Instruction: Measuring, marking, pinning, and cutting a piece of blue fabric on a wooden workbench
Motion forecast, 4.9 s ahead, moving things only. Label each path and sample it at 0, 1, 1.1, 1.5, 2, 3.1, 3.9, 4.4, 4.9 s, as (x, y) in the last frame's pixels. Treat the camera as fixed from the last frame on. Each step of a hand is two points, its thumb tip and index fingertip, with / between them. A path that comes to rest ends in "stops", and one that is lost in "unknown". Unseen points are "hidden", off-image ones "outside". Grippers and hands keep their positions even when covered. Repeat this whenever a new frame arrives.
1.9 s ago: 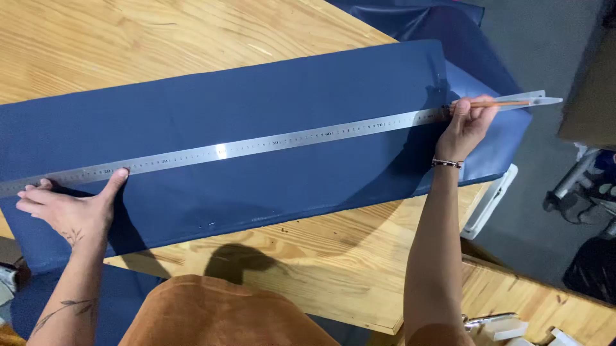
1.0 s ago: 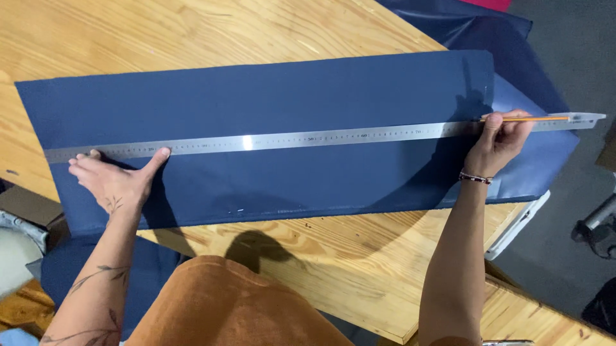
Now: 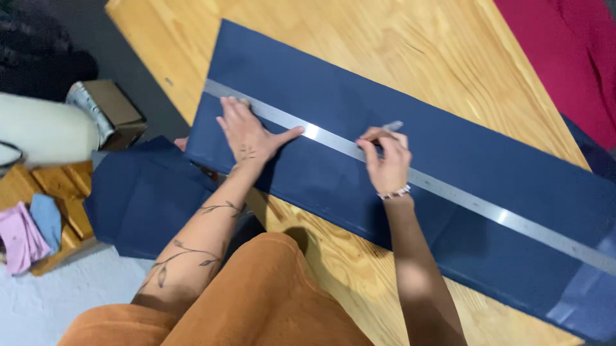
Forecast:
long steel ruler: (385, 163) (385, 163) (385, 163) (399, 169) (418, 197) (382, 180) (363, 174) (362, 168) (365, 167)
orange pen with clear cap: (379, 133) (234, 53) (272, 68) (462, 237) (440, 249) (436, 256) (558, 318) (550, 315) (502, 301)
left hand: (304, 132)/(233, 95) (268, 117)/(244, 100) (288, 127)/(245, 103) (273, 149)/(244, 118) (264, 167)/(229, 127) (280, 171)/(239, 131) (266, 174)/(245, 142) (272, 161)/(243, 126) (276, 160)/(245, 128)
right hand: (358, 138)/(365, 142) (204, 56)/(216, 56) (239, 60)/(247, 59) (484, 221)/(494, 200) (456, 236)/(459, 220) (431, 236)/(443, 224) (559, 302)/(574, 288) (557, 302)/(570, 288) (517, 292)/(534, 278)

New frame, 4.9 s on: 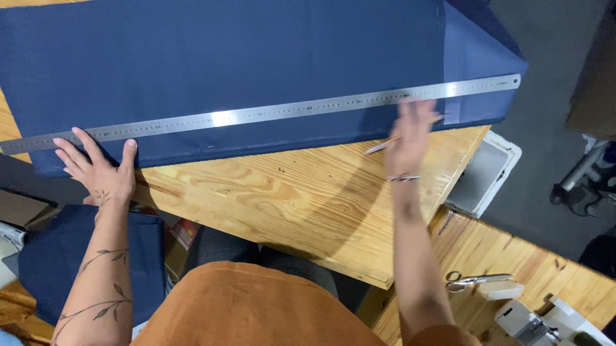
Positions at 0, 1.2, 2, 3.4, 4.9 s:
orange pen with clear cap: (397, 138) (347, 144) (346, 143) (348, 141) (343, 139)
left hand: (132, 142)/(73, 129) (151, 152)/(100, 146) (149, 152)/(95, 140) (150, 150)/(97, 140) (145, 146)/(96, 135)
right hand: (405, 124)/(404, 101) (345, 128)/(343, 108) (343, 127)/(341, 109) (344, 127)/(342, 109) (340, 124)/(338, 105)

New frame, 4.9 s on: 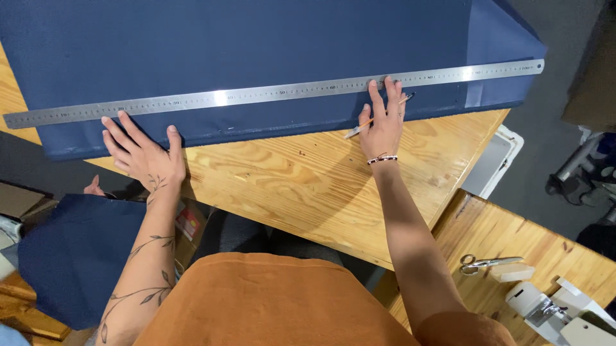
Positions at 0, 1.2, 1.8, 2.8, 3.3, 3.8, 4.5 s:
long steel ruler: (284, 92) (284, 92) (284, 93) (311, 92) (257, 88) stops
orange pen with clear cap: (373, 119) (374, 120) (375, 118) (373, 116) (221, 137) (146, 136) (111, 131)
left hand: (170, 125)/(119, 112) (177, 129)/(121, 111) (173, 128)/(121, 112) (169, 104)/(198, 106) (172, 90)/(211, 98) (181, 93)/(213, 98) (169, 90)/(213, 96)
right hand: (370, 105)/(370, 83) (371, 105)/(371, 81) (368, 104)/(371, 83) (372, 110)/(369, 89) (218, 121)/(213, 128) (117, 132)/(126, 130) (101, 129)/(98, 123)

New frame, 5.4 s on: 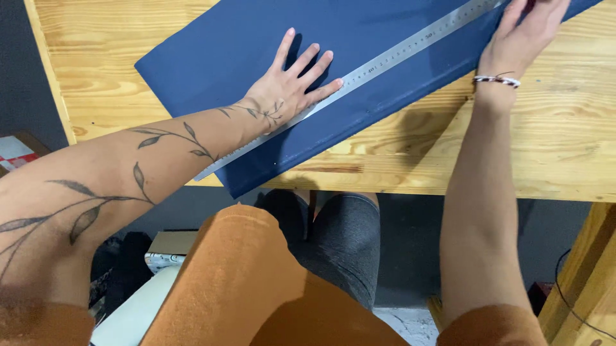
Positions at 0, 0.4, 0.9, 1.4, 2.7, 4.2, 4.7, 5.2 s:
long steel ruler: (433, 34) (438, 34) (433, 43) (411, 51) (386, 47) outside outside outside
orange pen with clear cap: (321, 119) (352, 99) (370, 43) (368, 42) (255, 154) outside outside outside
left hand: (296, 96)/(343, 83) (298, 100)/(345, 84) (315, 93)/(345, 84) (234, 127)/(279, 129) (222, 166)/(277, 130) (217, 162)/(281, 125) (379, 88)/(432, 38) (471, 8)/outside
right hand: outside (330, 106)/(333, 102) (359, 85)/(363, 82) (361, 75)/(366, 77) (241, 156)/(239, 158) outside outside outside

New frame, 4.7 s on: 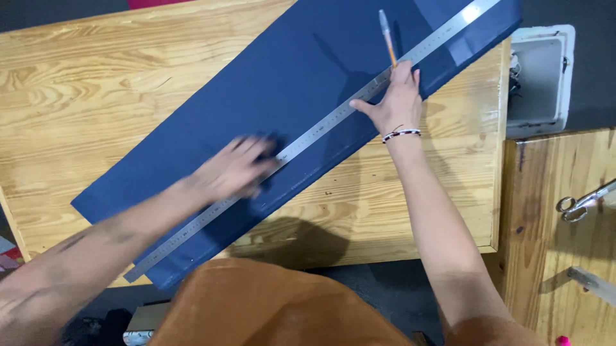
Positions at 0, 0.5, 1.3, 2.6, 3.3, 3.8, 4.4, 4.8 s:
long steel ruler: (318, 129) (368, 108) (368, 108) (368, 108) (368, 108) (282, 127) (249, 154) (177, 174)
orange pen with clear cap: (389, 43) (396, 50) (486, 49) (272, 207) (496, 145) (350, 164) (286, 157) (285, 208)
left hand: (256, 196)/(281, 162) (313, 131)/(390, 75) (317, 133)/(388, 74) (318, 132)/(393, 76) (254, 87)/(295, 37) (182, 247)/(165, 238) (196, 232)/(188, 226) (128, 246)/(120, 240)
right hand: (351, 104)/(395, 77) (355, 107)/(390, 81) (467, 49)/(462, 50) (262, 204)/(258, 202) (530, 149)/(521, 148) (359, 167)/(358, 162) (303, 159)/(306, 163) (302, 212)/(297, 191)

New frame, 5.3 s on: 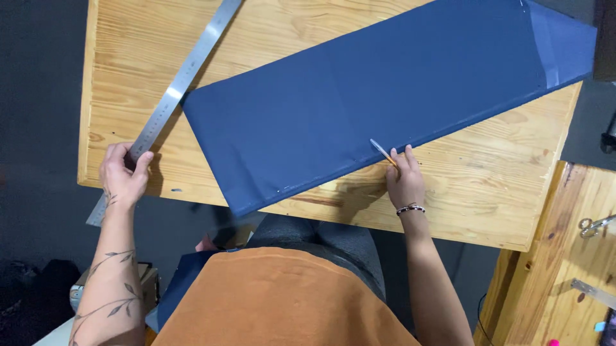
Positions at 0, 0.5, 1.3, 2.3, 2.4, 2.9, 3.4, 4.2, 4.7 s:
long folded blue fabric: (380, 96) (380, 96) (376, 95) (391, 92) (386, 98) (401, 111) (418, 119) (395, 160) (388, 181)
long steel ruler: (207, 40) (220, 28) stops
orange pen with clear cap: (388, 157) (384, 154) (443, 178) hidden hidden (551, 267) (551, 267) (551, 267) hidden
metal scissors: (601, 227) (601, 227) (601, 227) (601, 227) (601, 227) (596, 226) (444, 256) (364, 317) (349, 315)
left hand: (149, 153)/(139, 148) (172, 157)/(150, 146) (224, 165)/(209, 161) (255, 212)/(241, 217) (267, 223)/(257, 228) (304, 253)/(294, 255) (372, 271)/(358, 266) (355, 261)/(346, 246) (353, 269)/(345, 258)
right hand: (392, 168)/(392, 151) (387, 168)/(393, 152) (434, 193)/(441, 186) (568, 230)/(569, 235) (573, 218)/(580, 230) (577, 233)/(600, 243) (417, 255)/(427, 264) (345, 324)/(353, 336) (328, 333)/(328, 339)

